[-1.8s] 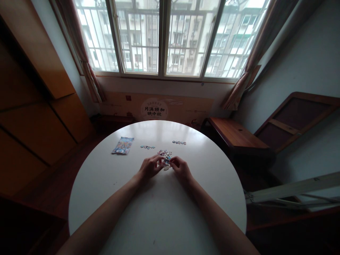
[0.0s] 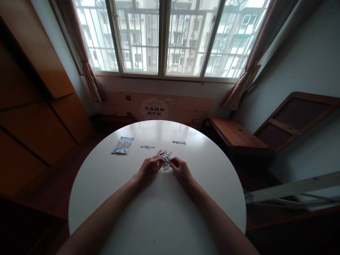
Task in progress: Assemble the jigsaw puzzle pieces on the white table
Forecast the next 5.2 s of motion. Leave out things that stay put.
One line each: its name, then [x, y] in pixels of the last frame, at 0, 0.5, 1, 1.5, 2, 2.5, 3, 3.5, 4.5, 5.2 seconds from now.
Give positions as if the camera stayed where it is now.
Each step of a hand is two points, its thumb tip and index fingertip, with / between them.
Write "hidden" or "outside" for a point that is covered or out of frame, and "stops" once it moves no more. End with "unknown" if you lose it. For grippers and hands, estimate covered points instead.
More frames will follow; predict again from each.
small jigsaw puzzle piece: hidden hidden hidden hidden hidden hidden hidden hidden [165, 161] [150, 151]
left hand: [163, 164]/[164, 164] [163, 163]/[163, 164] [163, 164]/[164, 164] [163, 164]/[164, 164] [162, 164]/[164, 164] [163, 164]/[164, 164] [162, 164]/[164, 164] [162, 164]/[164, 165] [164, 165]/[166, 160] [151, 153]/[151, 152]

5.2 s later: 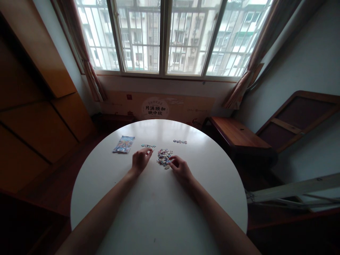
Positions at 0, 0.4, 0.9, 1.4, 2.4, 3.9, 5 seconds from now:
small jigsaw puzzle piece: [151, 150] [138, 148] hidden hidden hidden [138, 145] [138, 145]
left hand: [152, 152]/[152, 151] [137, 151]/[138, 149] [144, 152]/[140, 149] [147, 152]/[139, 146] [147, 153]/[140, 146] [160, 164]/[161, 161] [161, 167]/[160, 164]

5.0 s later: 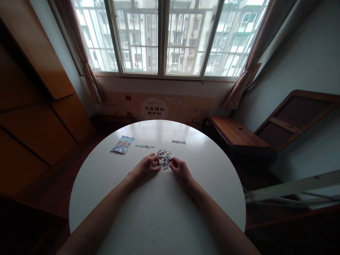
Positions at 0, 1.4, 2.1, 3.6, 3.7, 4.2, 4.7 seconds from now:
left hand: [160, 167]/[159, 164] [163, 162]/[162, 161] stops

